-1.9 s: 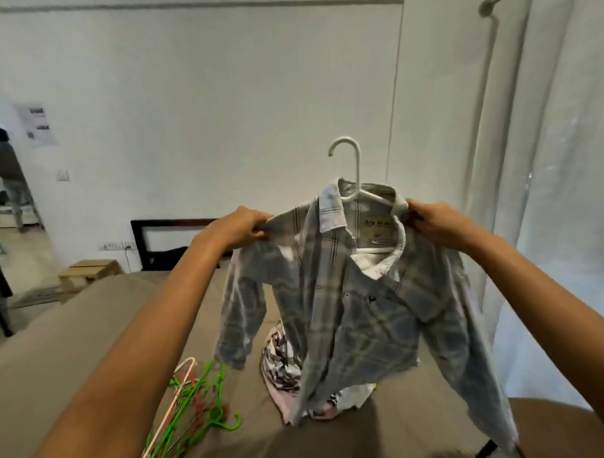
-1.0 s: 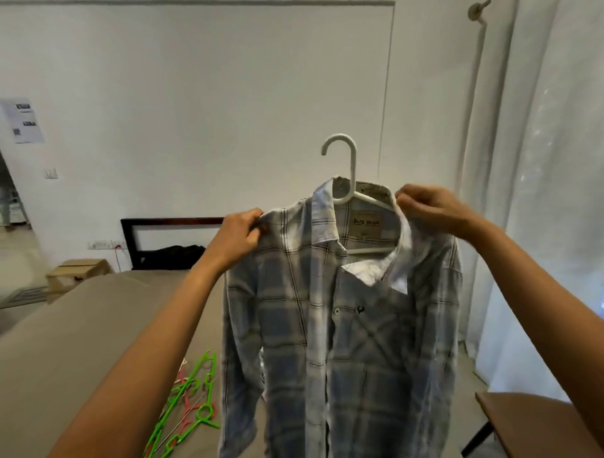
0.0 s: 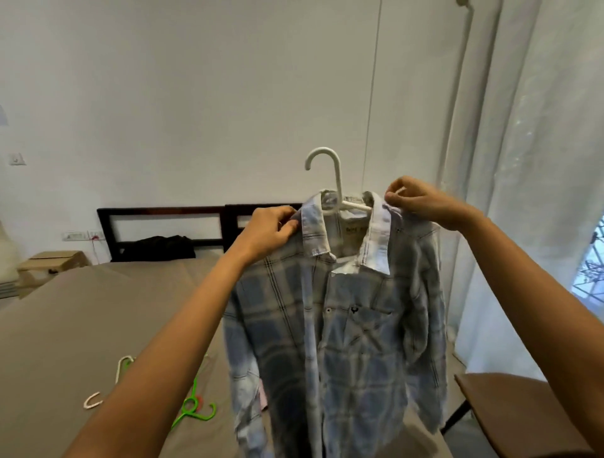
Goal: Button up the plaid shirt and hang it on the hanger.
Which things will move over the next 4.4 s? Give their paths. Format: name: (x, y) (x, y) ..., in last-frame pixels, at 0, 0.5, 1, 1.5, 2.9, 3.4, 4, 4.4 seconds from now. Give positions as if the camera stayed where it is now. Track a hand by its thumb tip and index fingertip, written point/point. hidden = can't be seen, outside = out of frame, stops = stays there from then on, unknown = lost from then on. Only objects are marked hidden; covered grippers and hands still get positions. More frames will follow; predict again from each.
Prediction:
blue plaid shirt: (338, 330) (371, 310) (542, 321) outside hidden hidden hidden hidden
white plastic hanger: (340, 202) (411, 185) outside hidden hidden hidden hidden hidden
left hand: (297, 220)/(298, 226) (357, 187)/(360, 184) (544, 190)/(546, 192) outside unknown
right hand: (384, 200)/(387, 203) (465, 211)/(469, 214) outside unknown

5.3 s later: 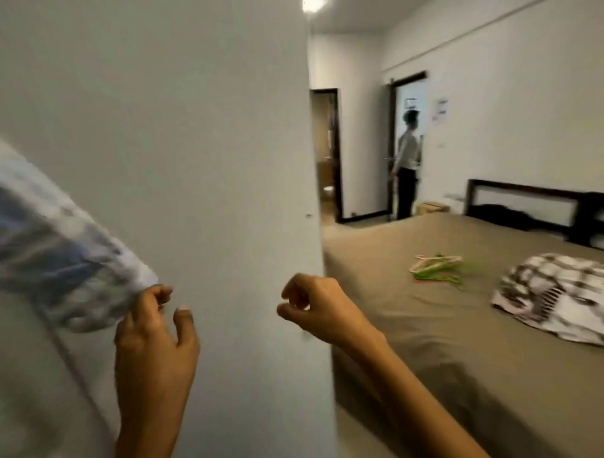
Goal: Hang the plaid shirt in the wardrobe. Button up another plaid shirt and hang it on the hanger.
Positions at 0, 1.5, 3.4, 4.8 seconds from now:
brown and white plaid shirt: (555, 277) (555, 277) (501, 352) (513, 346)
left hand: (183, 312)/(174, 296) (513, 270)/(515, 271) (487, 328)/(483, 323) (526, 312)/(527, 310)
right hand: (279, 307)/(287, 298) (566, 292)/(573, 294) (511, 342)/(530, 347) (564, 298)/(559, 293)

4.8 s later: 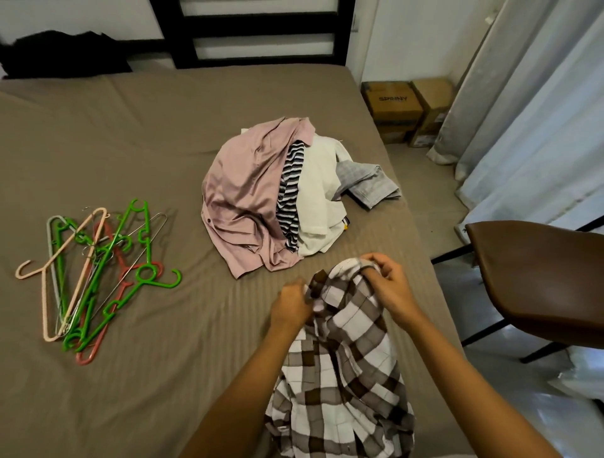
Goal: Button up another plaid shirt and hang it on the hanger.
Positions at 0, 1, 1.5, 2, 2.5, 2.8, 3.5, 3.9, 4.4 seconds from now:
brown and white plaid shirt: (342, 368) (337, 380) (319, 354) (330, 276) (299, 328) (336, 452) (319, 374) (323, 390) (286, 383)
left hand: (310, 298)/(303, 287) (336, 276)/(336, 249) (277, 214)/(264, 237) (201, 208)/(213, 198) (203, 280)/(201, 292) (149, 305)/(145, 297) (241, 241)/(262, 258) (327, 259)/(316, 261) (280, 173)/(293, 175)
right hand: (361, 263)/(355, 264) (335, 265)/(341, 281) (372, 287)/(372, 297) (401, 241)/(402, 216) (441, 307)/(426, 295) (469, 250)/(453, 243) (383, 242)/(377, 236) (326, 220)/(314, 216) (309, 257)/(313, 248)

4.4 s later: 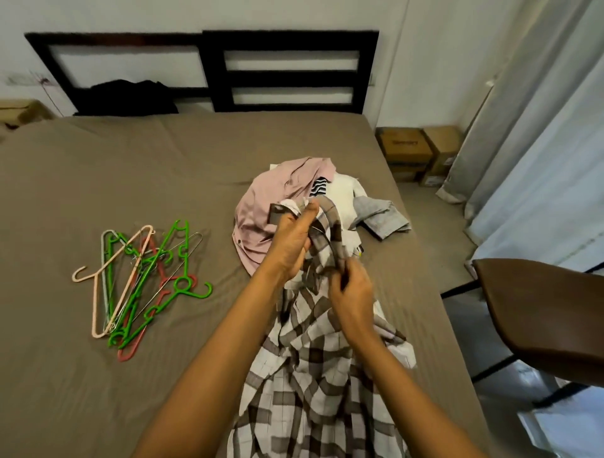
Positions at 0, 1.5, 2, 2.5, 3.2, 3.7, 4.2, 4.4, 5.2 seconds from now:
brown and white plaid shirt: (319, 354) outside outside (321, 387) (330, 331) (334, 340) (333, 349) (335, 352) (334, 371)
left hand: (317, 202)/(326, 205) (345, 416)/(353, 374) outside (248, 337)/(239, 325) (294, 341)/(278, 342) (277, 397)/(270, 399) (322, 449)/(311, 429) outside/(300, 457) outside
right hand: (334, 269)/(337, 262) (481, 387)/(481, 382) (508, 423)/(473, 385) (391, 294)/(397, 285) (365, 330)/(377, 330) (390, 389)/(393, 387) (381, 448)/(382, 429) outside/(389, 456) outside

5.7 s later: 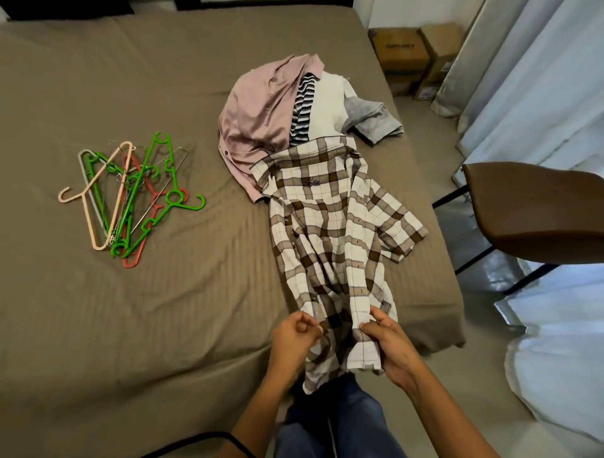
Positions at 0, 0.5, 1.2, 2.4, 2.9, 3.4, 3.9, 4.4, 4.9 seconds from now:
left hand: (317, 329)/(317, 327) (312, 282)/(311, 280) (336, 299)/(340, 297) (337, 305)/(329, 306) (329, 308)/(317, 305) (328, 291)/(325, 304) (338, 291)/(339, 290) (343, 289)/(326, 296) (336, 291)/(332, 301)
right hand: (358, 327)/(351, 308) (347, 309)/(350, 309) (347, 293)/(345, 291) (336, 310)/(342, 305) (335, 314)/(335, 310) (340, 301)/(340, 302) (349, 291)/(349, 287) (341, 305)/(339, 300) (339, 305)/(339, 296)

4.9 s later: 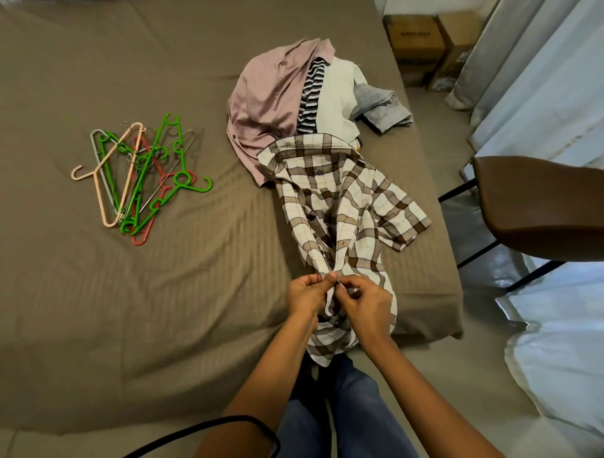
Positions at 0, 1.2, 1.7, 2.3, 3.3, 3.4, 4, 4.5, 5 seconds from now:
left hand: (336, 272)/(331, 281) (329, 283)/(329, 279) (330, 281)/(322, 277) (325, 254)/(326, 254) (340, 263)/(342, 268) (341, 264)/(341, 269) (338, 267)/(328, 279) (333, 267)/(341, 270) (345, 287)/(340, 294)
right hand: (338, 285)/(338, 277) (334, 280)/(335, 279) (340, 265)/(338, 274) (342, 257)/(339, 259) (344, 273)/(346, 259) (347, 276)/(347, 262) (339, 273)/(341, 266) (340, 271)/(339, 266) (324, 258)/(331, 260)

